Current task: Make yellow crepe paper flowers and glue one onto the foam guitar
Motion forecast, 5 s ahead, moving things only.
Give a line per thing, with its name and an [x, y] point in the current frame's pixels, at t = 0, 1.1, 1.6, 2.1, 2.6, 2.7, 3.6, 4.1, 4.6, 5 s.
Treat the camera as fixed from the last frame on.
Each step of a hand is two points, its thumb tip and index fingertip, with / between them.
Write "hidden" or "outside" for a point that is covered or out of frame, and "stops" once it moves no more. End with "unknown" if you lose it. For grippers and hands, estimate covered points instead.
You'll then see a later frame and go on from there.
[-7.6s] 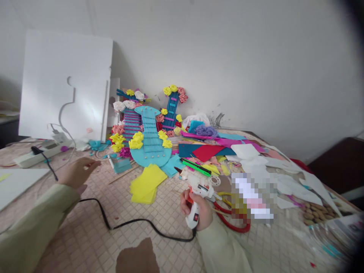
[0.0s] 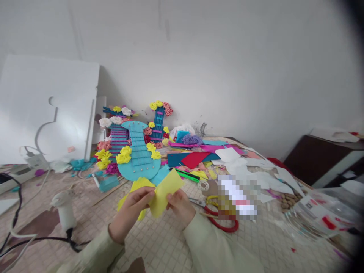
yellow crepe paper sheet: [166, 193] [153, 213] [153, 221] [151, 226] [154, 218] [156, 216] [162, 220] [163, 222] stops
left hand: [154, 192]/[158, 195] [154, 204]/[152, 214] [157, 208]/[154, 218] [157, 211]/[154, 223] [156, 210]/[157, 222] [160, 223]/[158, 230] [160, 228]/[162, 230] [162, 228]/[165, 231] [159, 235]/[162, 236] [161, 233]/[159, 241]
right hand: [168, 195]/[164, 190] [168, 196]/[166, 191] [219, 179]/[218, 172] [181, 201]/[173, 190] [167, 210]/[167, 213] [167, 212]/[167, 212] [171, 204]/[173, 207] stops

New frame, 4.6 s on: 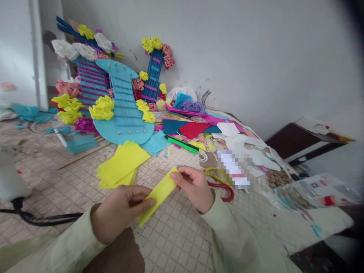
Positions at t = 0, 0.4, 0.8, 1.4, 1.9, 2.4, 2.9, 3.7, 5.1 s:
yellow crepe paper sheet: [159, 195] [159, 196] [159, 198] [160, 199] [161, 198] [163, 196] [158, 202] [149, 219] [151, 216]
left hand: [153, 207]/[156, 208] [155, 206]/[152, 213] [157, 205]/[148, 215] [158, 205]/[150, 208] [158, 204]/[144, 206] [159, 203]/[149, 203] [153, 205]/[146, 204] [140, 209]/[154, 203] [146, 214]/[154, 206]
right hand: [171, 174]/[172, 179] [171, 174]/[172, 181] [171, 175]/[171, 180] [173, 174]/[173, 179] [173, 173]/[173, 179] [175, 170]/[175, 176] [169, 175]/[169, 180] [148, 190]/[151, 194] [150, 259]/[150, 246]

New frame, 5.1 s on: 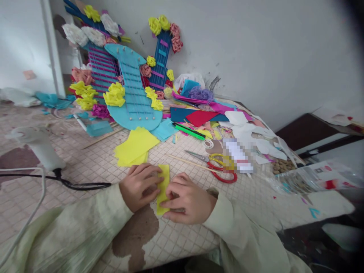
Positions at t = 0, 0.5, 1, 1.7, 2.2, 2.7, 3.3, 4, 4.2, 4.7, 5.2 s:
right hand: [163, 218]/[162, 210] [163, 212]/[162, 210] [170, 181]/[167, 180] [165, 174]/[163, 173] [167, 187]/[166, 174] [167, 195]/[167, 180] [165, 191]/[171, 181] [164, 213]/[169, 188] [162, 203]/[171, 186] [157, 201]/[170, 187] [163, 206]/[172, 184]

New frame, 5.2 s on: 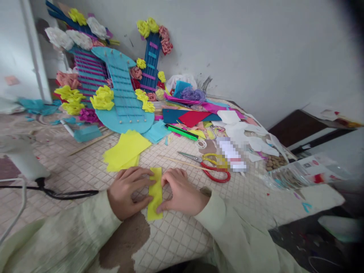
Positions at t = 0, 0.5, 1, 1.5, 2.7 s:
yellow crepe paper sheet: [155, 193] [155, 194] [153, 199] [150, 206] [159, 172]
left hand: [151, 195]/[156, 184] [150, 194]/[154, 178] [145, 185]/[150, 173] [152, 181]/[154, 175] [138, 146]/[148, 149]
right hand: [155, 210]/[164, 187] [157, 179]/[159, 170] [159, 180]/[157, 170] [154, 175]/[156, 164] [185, 151]/[184, 154]

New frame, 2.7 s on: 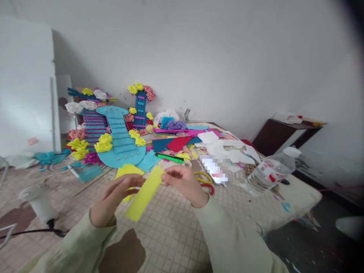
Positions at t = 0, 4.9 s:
yellow crepe paper sheet: [146, 193] [96, 146]
scissors with red and yellow handles: [204, 184] [191, 181]
left hand: [131, 177]/[138, 178] [132, 137]/[135, 135]
right hand: [162, 175]/[163, 177] [199, 187]/[193, 180]

